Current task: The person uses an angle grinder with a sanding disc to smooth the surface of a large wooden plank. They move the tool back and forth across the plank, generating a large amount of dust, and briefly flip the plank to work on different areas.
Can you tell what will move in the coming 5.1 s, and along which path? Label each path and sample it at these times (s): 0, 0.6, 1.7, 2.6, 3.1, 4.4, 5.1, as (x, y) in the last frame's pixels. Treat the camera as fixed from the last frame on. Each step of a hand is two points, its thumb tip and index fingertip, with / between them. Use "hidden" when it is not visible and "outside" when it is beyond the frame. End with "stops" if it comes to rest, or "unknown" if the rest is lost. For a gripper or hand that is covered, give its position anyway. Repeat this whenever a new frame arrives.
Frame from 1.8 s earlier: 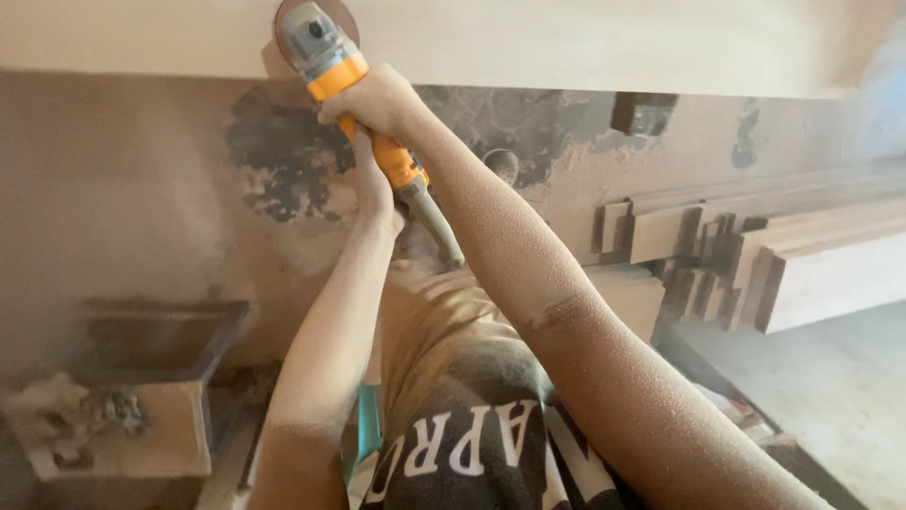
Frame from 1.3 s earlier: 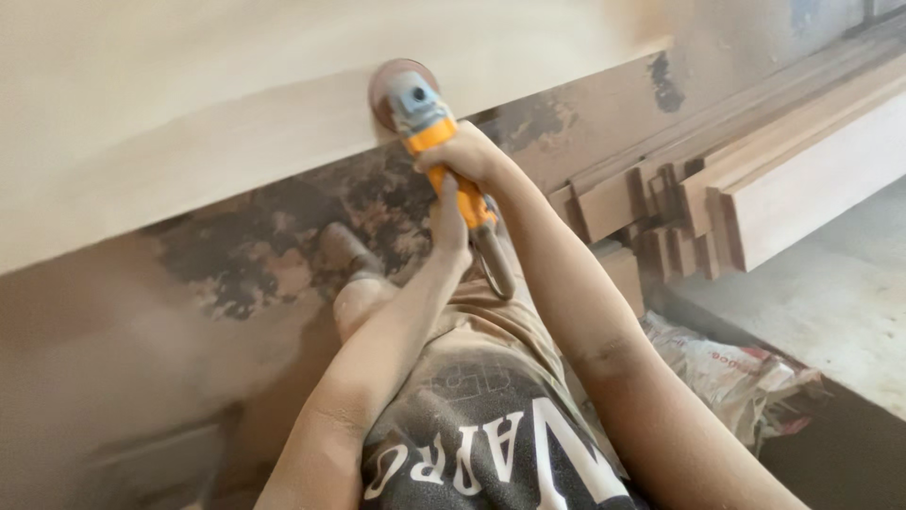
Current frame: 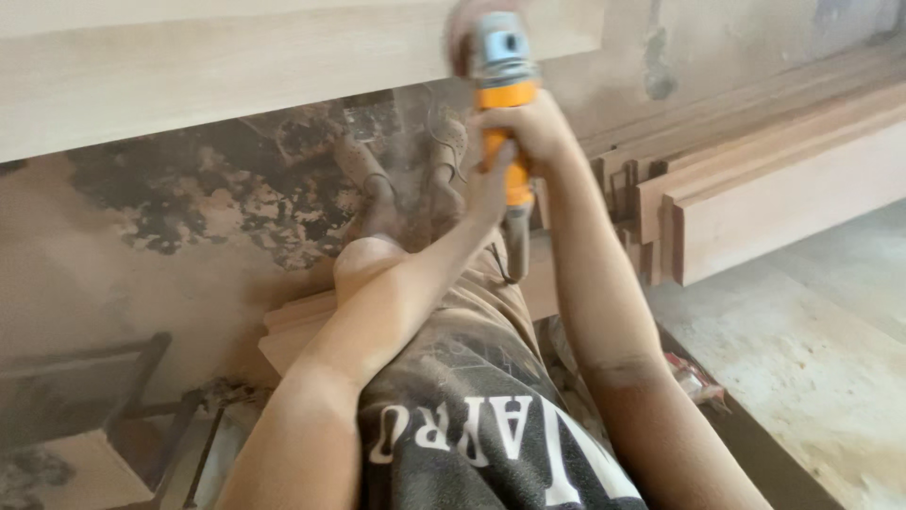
orange angle grinder with sanding disc: (505, 99) (603, 78) (502, 66) (582, 16) (471, 41) outside (419, 15)
left hand: (507, 143)/(518, 156) (600, 127)/(599, 146) (513, 115)/(534, 131) (580, 74)/(581, 104) (481, 94)/(504, 109) (537, 35)/(546, 59) (436, 70)/(468, 80)
right hand: (480, 122)/(486, 108) (581, 99)/(579, 86) (484, 102)/(488, 83) (560, 37)/(556, 19) (449, 77)/(457, 64) outside (403, 48)/(414, 39)

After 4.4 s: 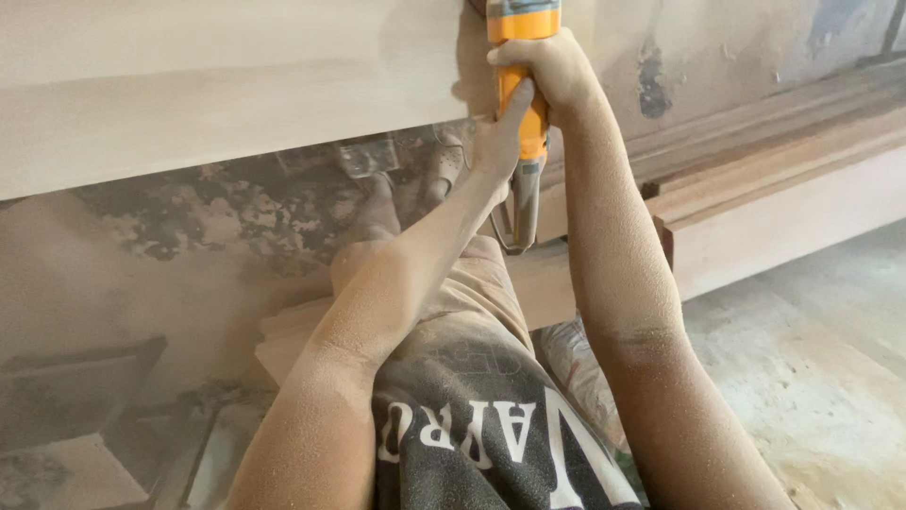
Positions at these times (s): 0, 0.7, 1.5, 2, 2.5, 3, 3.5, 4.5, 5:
orange angle grinder with sanding disc: (524, 28) (413, 65) outside outside outside outside outside outside outside
left hand: (525, 87)/(535, 104) (428, 115)/(459, 122) (577, 20)/(580, 60) (432, 44)/(459, 61) (456, 12)/(486, 22) outside/(620, 21) outside/(563, 7) outside/(557, 15) outside/(521, 1)
right hand: (500, 55)/(499, 37) (396, 98)/(407, 87) outside (391, 8)/outside outside outside outside outside outside

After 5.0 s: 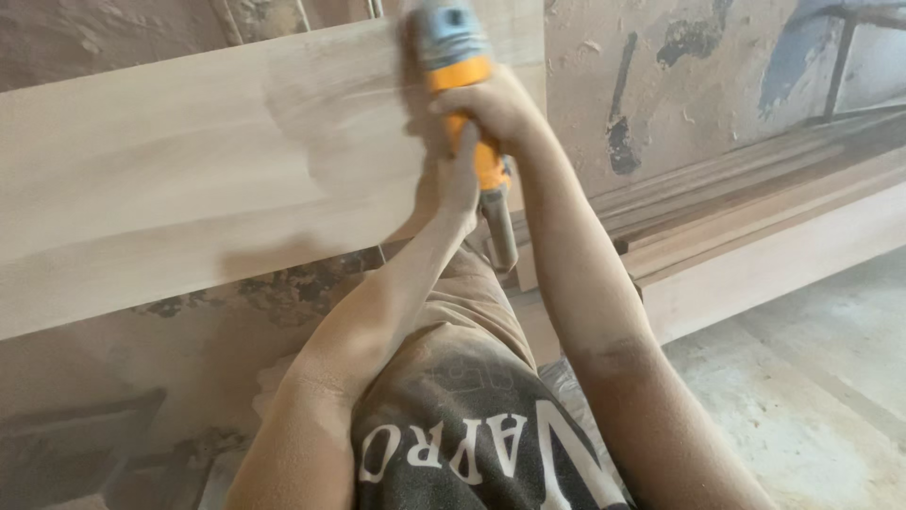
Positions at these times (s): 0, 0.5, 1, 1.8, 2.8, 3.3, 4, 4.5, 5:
orange angle grinder with sanding disc: (462, 76) (570, 63) (471, 70) (340, 108) (445, 74) (533, 66) (380, 127) (530, 124) (407, 145)
left hand: (471, 125)/(485, 132) (571, 114)/(574, 136) (481, 119)/(499, 138) (366, 151)/(396, 139) (459, 120)/(474, 120) (536, 117)/(543, 141) (403, 164)/(436, 161) (532, 168)/(533, 187) (423, 186)/(446, 199)
right hand: (441, 109)/(446, 90) (548, 84)/(543, 66) (452, 98)/(454, 79) (329, 152)/(345, 134) (439, 109)/(442, 94) (515, 92)/(513, 72) (373, 175)/(381, 143) (508, 146)/(508, 122) (384, 176)/(392, 156)

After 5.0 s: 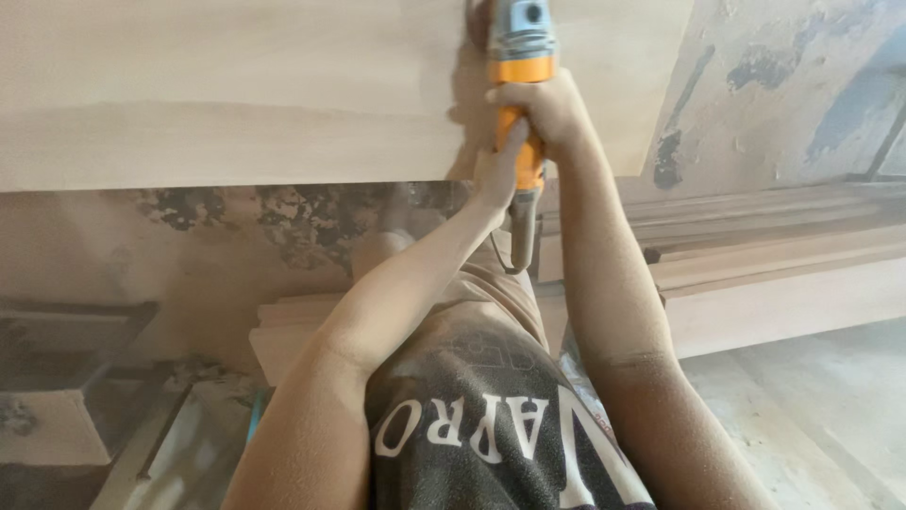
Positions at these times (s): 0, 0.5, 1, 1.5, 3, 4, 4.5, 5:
orange angle grinder with sanding disc: (521, 74) (471, 120) (662, 148) (510, 136) (562, 213) (626, 151) (315, 121) (131, 138)
left hand: (521, 124)/(534, 146) (485, 160)/(503, 165) (644, 189)/(632, 203) (511, 177)/(517, 167) (548, 245)/(548, 249) (611, 195)/(599, 204) (333, 162)/(370, 177) (173, 175)/(226, 161)
right hand: (495, 97)/(504, 81) (460, 153)/(473, 135) (643, 155)/(643, 135) (506, 167)/(515, 149) (542, 229)/(548, 218) (604, 161)/(597, 145) (285, 150)/(292, 129) (112, 173)/(150, 155)

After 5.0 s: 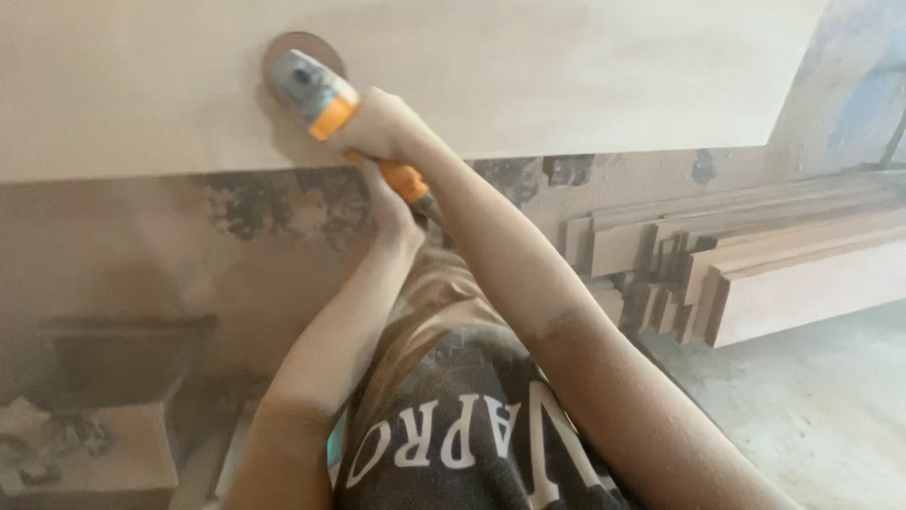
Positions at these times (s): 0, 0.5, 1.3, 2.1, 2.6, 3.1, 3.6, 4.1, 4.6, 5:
orange angle grinder with sanding disc: (335, 120) (676, 50) outside outside (711, 64) (533, 33) (245, 55) (503, 105) (520, 87) (78, 76)
left hand: (361, 157)/(397, 145) (652, 103)/(625, 128) (456, 48)/(476, 85) (474, 47)/(467, 61) (694, 106)/(654, 133) (524, 88)/(521, 127) (265, 119)/(311, 134) (502, 152)/(500, 159) (503, 134)/(511, 150) (126, 132)/(183, 138)
right hand: (335, 148)/(353, 136) (666, 53)/(655, 45) (431, 10)/(436, 4) (446, 11)/outside (697, 61)/(683, 54) (508, 42)/(511, 28) (213, 79)/(236, 75) (479, 121)/(488, 107) (488, 93)/(494, 74) (54, 109)/(90, 97)

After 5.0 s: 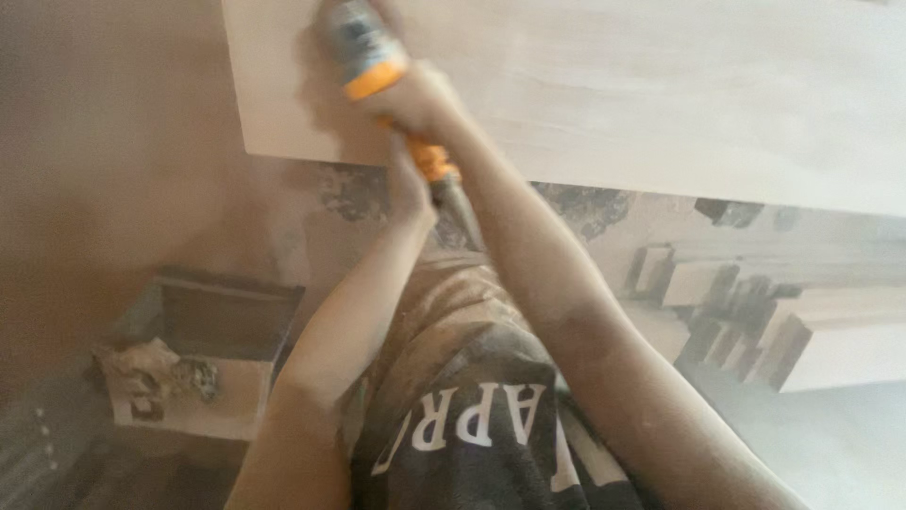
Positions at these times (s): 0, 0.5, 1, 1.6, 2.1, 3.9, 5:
orange angle grinder with sanding disc: (378, 82) (601, 122) (778, 280) (779, 330) (796, 324) (755, 363) (668, 323)
large pale wooden plank: (580, 82) (580, 82) (580, 82) (637, 76) (644, 108) (644, 141) (532, 217)
left hand: (391, 132)/(426, 142) (587, 170)/(582, 186) (689, 282)/(668, 274) (646, 45)/outside outside (697, 182)/(679, 148) (590, 400)/(606, 335)
right hand: (368, 110)/(384, 101) (582, 139)/(585, 125) (754, 275)/(769, 257) (759, 328)/(771, 310) (776, 322)/(780, 308) (736, 367)/(744, 342) (617, 354)/(637, 300)

